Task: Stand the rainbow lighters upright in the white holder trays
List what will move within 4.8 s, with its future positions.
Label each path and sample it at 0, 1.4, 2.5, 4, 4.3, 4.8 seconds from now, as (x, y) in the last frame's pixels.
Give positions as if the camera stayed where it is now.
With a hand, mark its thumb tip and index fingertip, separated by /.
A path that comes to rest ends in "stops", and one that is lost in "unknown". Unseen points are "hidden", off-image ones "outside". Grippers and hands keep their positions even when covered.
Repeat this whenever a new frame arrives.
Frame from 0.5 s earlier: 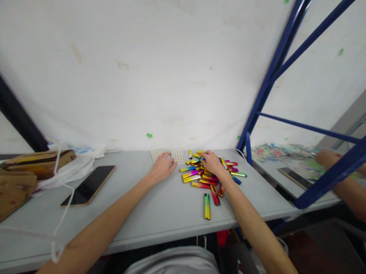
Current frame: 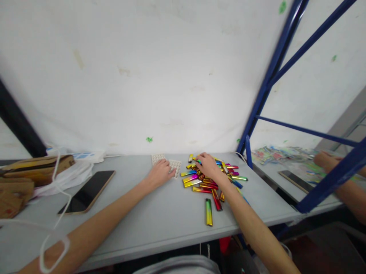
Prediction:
white holder tray: (174, 167) (176, 177) (179, 175) stops
gold rainbow lighter: (193, 161) (188, 157) (185, 160) (173, 164) stops
left hand: (175, 170)/(171, 175) (167, 188)/(172, 174) (176, 185)/(172, 172) (176, 181)/(175, 168) (173, 182)/(171, 171) (173, 182)/(171, 171)
right hand: (196, 162)/(195, 160) (187, 150)/(190, 157) (182, 159)/(187, 166) (175, 164)/(176, 161) (196, 158)/(195, 156) (198, 154)/(195, 151)

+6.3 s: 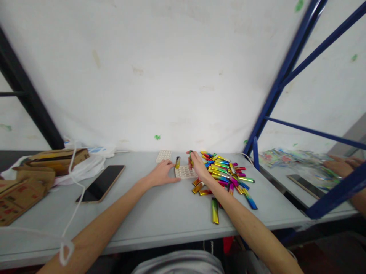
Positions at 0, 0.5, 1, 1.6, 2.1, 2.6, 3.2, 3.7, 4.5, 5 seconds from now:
green-gold lighter: (190, 159) (182, 163) (180, 164) stops
green-gold lighter: (215, 211) (215, 211) (215, 211) (215, 211) (208, 201) (202, 178) (191, 159) (191, 162) (181, 166) (179, 168)
right hand: (191, 152)/(186, 154) (181, 160)/(184, 161) (176, 165)/(180, 163) (199, 156)/(198, 162) (207, 204)/(205, 189) (200, 185)/(198, 184) (183, 154)/(190, 165) (186, 160)/(190, 169) (180, 167)/(183, 172) (181, 165)/(184, 167)

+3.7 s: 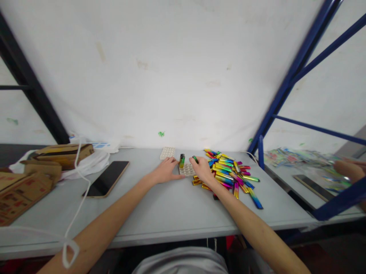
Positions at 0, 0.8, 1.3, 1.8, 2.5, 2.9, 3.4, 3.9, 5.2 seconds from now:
green-gold lighter: (195, 160) (185, 163) (182, 165) stops
blue-gold lighter: hidden hidden hidden (208, 153) (211, 157) (209, 150) (205, 152) (197, 158) (185, 165)
right hand: (190, 157)/(194, 166) (183, 164)/(186, 169) (185, 163)/(187, 164) (207, 150)/(209, 151) (210, 157)/(209, 158) (209, 148)/(206, 147) (195, 153)/(198, 149) (193, 152)/(190, 157) (181, 167)/(184, 169)

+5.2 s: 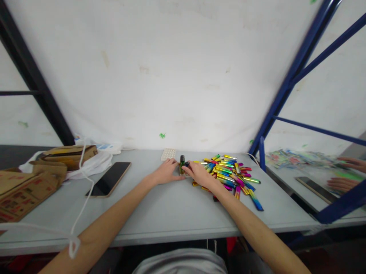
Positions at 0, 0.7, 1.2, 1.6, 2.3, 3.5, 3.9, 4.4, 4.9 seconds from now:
red-gold lighter: hidden hidden (211, 159) (211, 159) (200, 155) (199, 160) (193, 164) (185, 168) (182, 170)
right hand: (181, 168)/(185, 171) (193, 162)/(192, 167) (214, 157)/(211, 155) (213, 159)/(211, 159) (200, 152)/(199, 153) (192, 157)/(196, 165) (187, 163)/(192, 169) (180, 170)/(185, 171) (204, 158)/(204, 153)

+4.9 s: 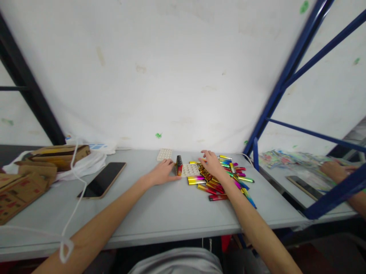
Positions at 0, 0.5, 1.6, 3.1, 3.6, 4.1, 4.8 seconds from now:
gold rainbow lighter: (194, 163) (195, 162) (196, 155) (193, 159) (193, 162) (187, 167) (183, 163)
right hand: (200, 158)/(200, 153) (200, 161)/(196, 159) (196, 153)/(195, 154) (189, 155)/(189, 164) (189, 160)/(196, 167) (183, 162)/(190, 170) (183, 164)/(184, 167)

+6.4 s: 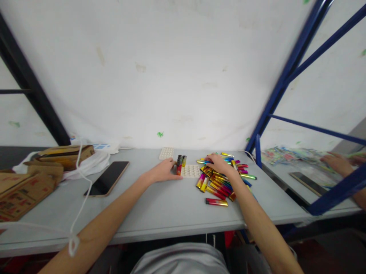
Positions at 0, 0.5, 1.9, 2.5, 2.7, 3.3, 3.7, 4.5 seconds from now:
blue-gold lighter: (202, 162) (198, 158) (194, 160) (193, 161) (194, 161) (194, 161) (197, 161) (189, 164)
left hand: (183, 178)/(177, 170) (183, 178)/(177, 169) (183, 178)/(178, 169) (182, 178)/(180, 152) (183, 179)/(180, 149) (182, 179)/(181, 161) (182, 178)/(179, 167) (183, 179)/(179, 167)
right hand: (207, 164)/(204, 162) (199, 153)/(198, 150) (189, 156)/(189, 159) (188, 162)/(187, 158) (189, 161)/(188, 158) (187, 159)/(192, 166) (189, 158)/(197, 166) (188, 159)/(192, 166)

